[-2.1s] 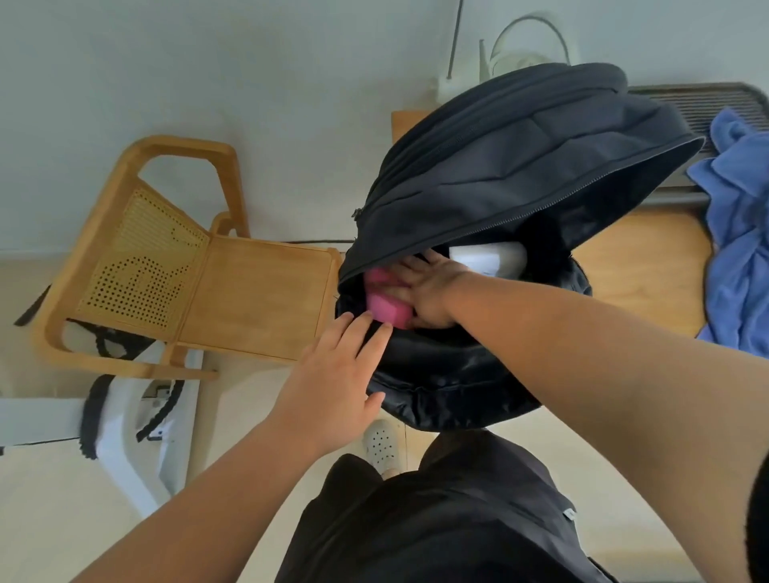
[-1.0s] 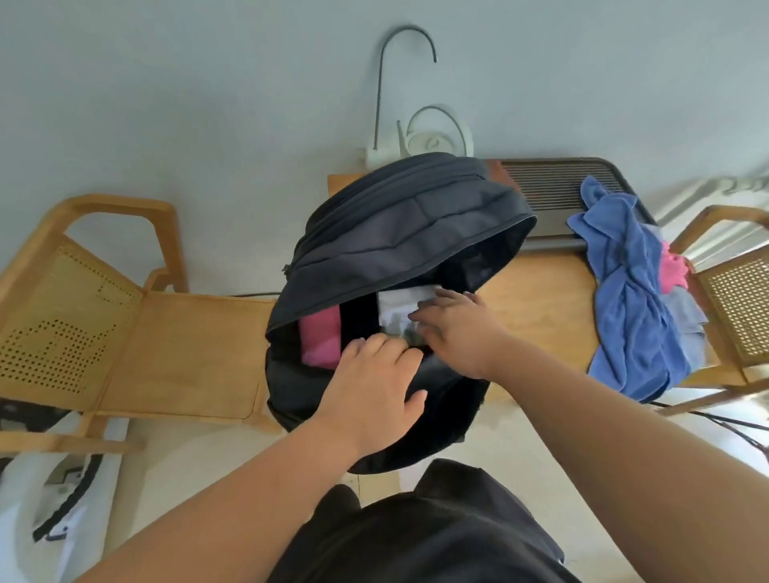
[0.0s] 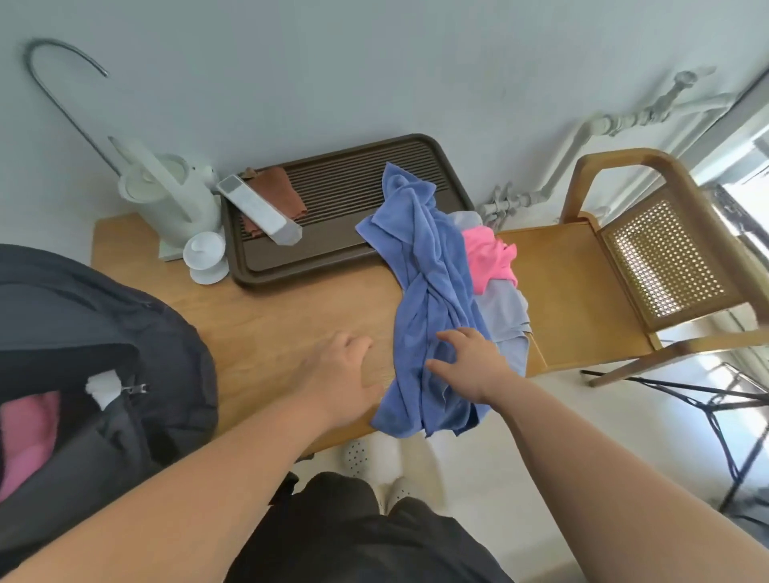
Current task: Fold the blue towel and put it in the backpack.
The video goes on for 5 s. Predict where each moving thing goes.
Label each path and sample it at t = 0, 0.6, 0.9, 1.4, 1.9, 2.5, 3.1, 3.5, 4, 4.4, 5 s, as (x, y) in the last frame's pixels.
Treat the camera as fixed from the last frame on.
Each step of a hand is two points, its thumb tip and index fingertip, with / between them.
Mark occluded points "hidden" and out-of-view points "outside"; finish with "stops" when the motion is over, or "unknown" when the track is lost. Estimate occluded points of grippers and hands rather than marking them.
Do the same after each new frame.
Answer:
blue towel with logo: (430, 331) (430, 331) (433, 323) (454, 315) (405, 306) (387, 330) (438, 357) (438, 332) (415, 303) (424, 295) (421, 294)
left hand: (383, 380)/(372, 338) (416, 305)/(404, 299) (414, 308)/(410, 315) (420, 286)/(430, 279) (346, 251)/(367, 253) (323, 315)/(314, 333) (361, 312)/(352, 324) (351, 277)/(352, 294) (327, 245)/(317, 248) (365, 254)/(341, 240) (350, 229)/(347, 234)
right hand: (427, 360)/(437, 332) (450, 353)/(456, 333) (462, 340)/(463, 313) (440, 283)/(408, 246) (441, 278)/(432, 250) (504, 325)/(501, 308) (538, 304)/(554, 301) (514, 235)/(530, 243) (468, 200)/(465, 194) (494, 200)/(501, 208) (495, 190)/(487, 195)

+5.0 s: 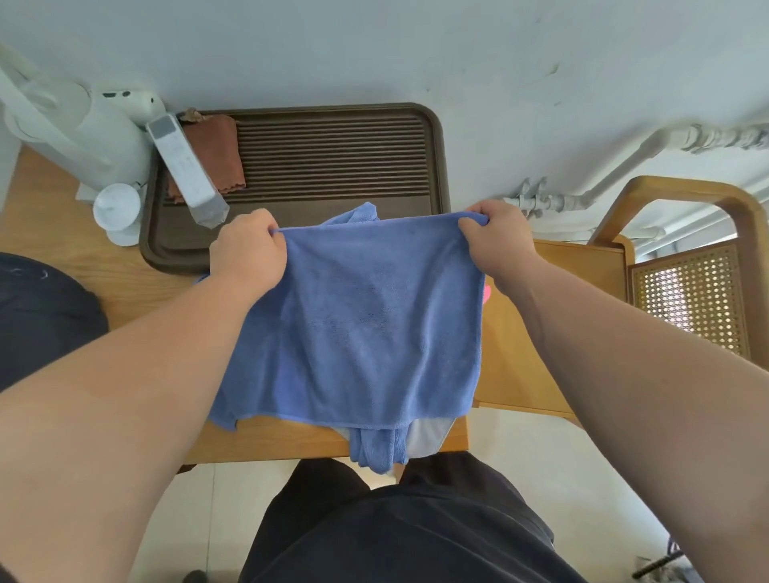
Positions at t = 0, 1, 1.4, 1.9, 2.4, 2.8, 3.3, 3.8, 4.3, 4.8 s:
blue towel with logo: (357, 319) (348, 320) (339, 323) (339, 323) (321, 331) (286, 340) (286, 344) (274, 353) (279, 354) (237, 363)
left hand: (275, 230)/(274, 233) (352, 421)/(347, 424) (335, 411)/(326, 400) (197, 392)/(182, 395) (157, 386)/(151, 384) (110, 395)/(120, 374) (143, 410)/(149, 374) (133, 418)/(133, 413) (140, 431)/(128, 437) (98, 426)/(79, 434)
right hand: (473, 221)/(462, 225) (469, 388)/(474, 388) (432, 350)/(454, 319) (287, 409)/(293, 368) (201, 361)/(215, 326) (174, 317)/(191, 322) (151, 305)/(146, 308) (140, 280)/(123, 280) (131, 286)/(159, 285) (26, 263)/(68, 266)

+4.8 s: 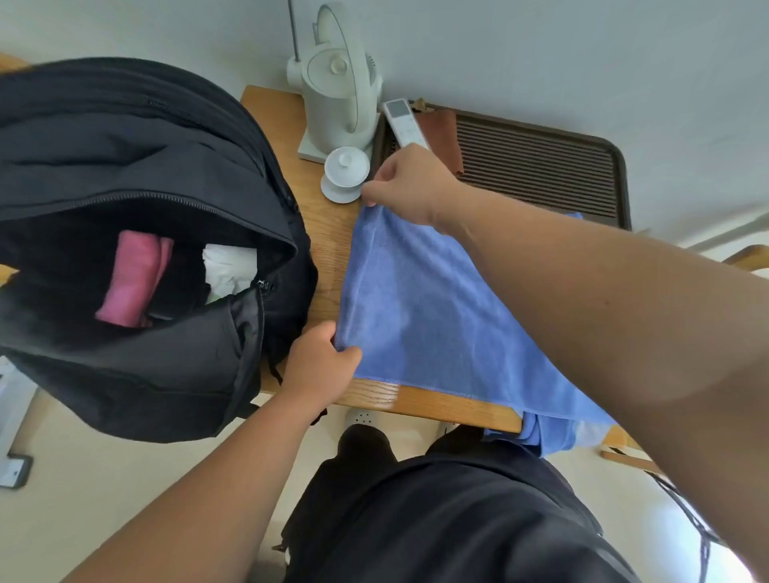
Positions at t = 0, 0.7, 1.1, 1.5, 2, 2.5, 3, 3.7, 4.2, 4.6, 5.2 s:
blue towel with logo: (463, 325) (538, 322) (598, 313) (574, 318) (550, 325) (552, 335) (553, 337) (422, 355) (413, 333) stops
left hand: (347, 352)/(335, 355) (487, 348)/(488, 340) (617, 356)/(628, 354) (622, 379)/(623, 375) (611, 367)/(603, 372) (479, 372)/(472, 378) (486, 388)/(484, 377) (341, 389)/(343, 383) (397, 395)/(384, 364) (441, 413)/(428, 385) (485, 420)/(462, 410)
right hand: (367, 195)/(383, 206) (492, 189)/(523, 182) (644, 213)/(673, 205) (628, 254)/(620, 231) (644, 260)/(642, 235) (533, 292)/(511, 284) (530, 270)/(514, 264) (397, 267)/(376, 257) (461, 347)/(469, 312) (490, 363)/(502, 319) (500, 359)/(499, 327)

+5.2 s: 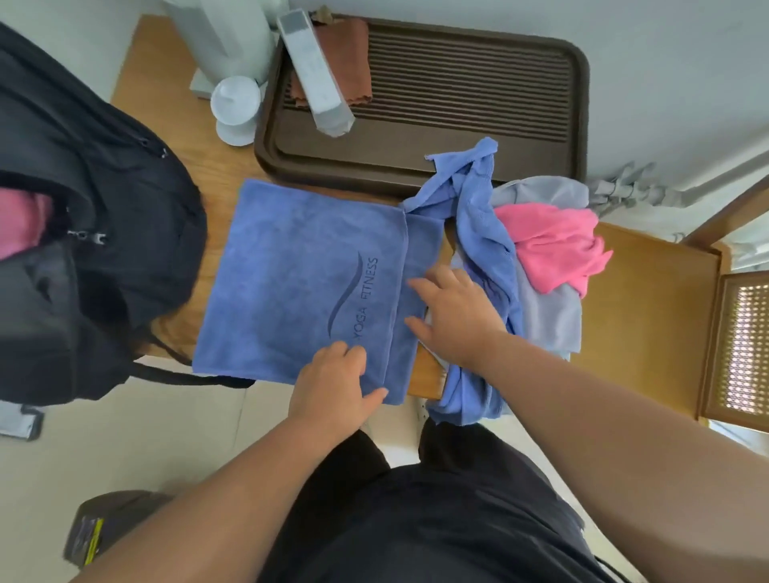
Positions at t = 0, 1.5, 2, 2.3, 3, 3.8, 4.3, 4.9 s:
blue towel with logo: (318, 288) (330, 291) (338, 293) (330, 303) (331, 314) (328, 317) (329, 268) (324, 304)
left hand: (386, 386)/(357, 375) (401, 394)/(401, 397) (355, 346)/(319, 273) (335, 370)/(305, 284) (298, 297)/(303, 241) (275, 238)/(282, 239) (242, 182)/(249, 188) (220, 336)/(227, 338)
right hand: (407, 318)/(413, 281) (410, 279)/(421, 257) (385, 338)/(375, 265) (378, 364)/(372, 282) (414, 270)/(413, 243) (419, 261)/(410, 253) (433, 211)/(419, 206) (422, 356)/(408, 351)

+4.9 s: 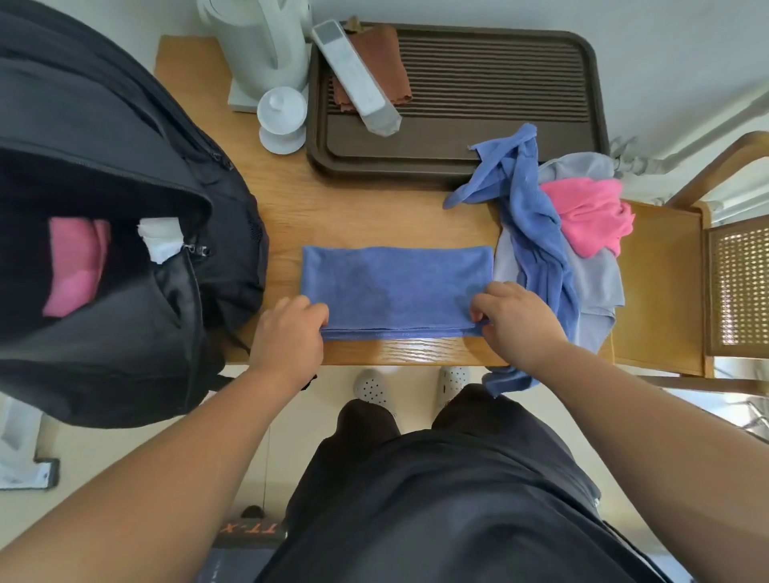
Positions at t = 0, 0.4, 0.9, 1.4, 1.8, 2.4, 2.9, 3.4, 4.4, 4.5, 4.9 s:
blue towel with logo: (396, 292) (398, 295) (397, 293) (397, 293) (397, 293) (406, 292) (462, 280) (470, 287) (418, 298) (420, 298) (424, 304)
left hand: (304, 334)/(314, 335) (308, 342)/(316, 340) (379, 304)/(353, 257) (376, 312)/(353, 258) (335, 288)/(288, 259) (339, 281)/(335, 266) (476, 269)/(478, 256) (480, 291)/(459, 245) (395, 320)/(359, 284) (400, 309)/(367, 270) (423, 305)/(403, 254)
right hand: (494, 327)/(483, 323) (484, 336)/(474, 328) (394, 297)/(411, 250) (413, 294)/(435, 249) (374, 300)/(396, 254) (375, 296)/(390, 252) (511, 267)/(493, 264) (493, 291)/(495, 255) (452, 321)/(444, 288) (457, 317)/(447, 288) (449, 300)/(439, 246)

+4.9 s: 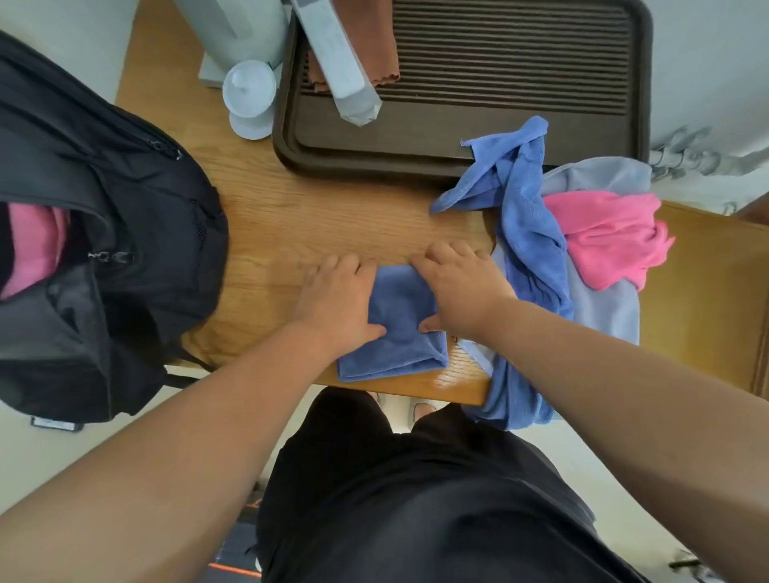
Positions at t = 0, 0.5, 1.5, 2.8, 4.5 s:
blue towel with logo: (394, 322) (399, 298) (391, 295) (341, 263) (88, 262)
left hand: (387, 327)/(373, 265) (374, 277)/(377, 266) (396, 312)/(379, 265) (324, 287)/(316, 261) outside
right hand: (419, 324)/(415, 259) (431, 279)/(430, 257) (400, 296)/(406, 245) (357, 247)/(373, 194) (38, 225)/(78, 206)

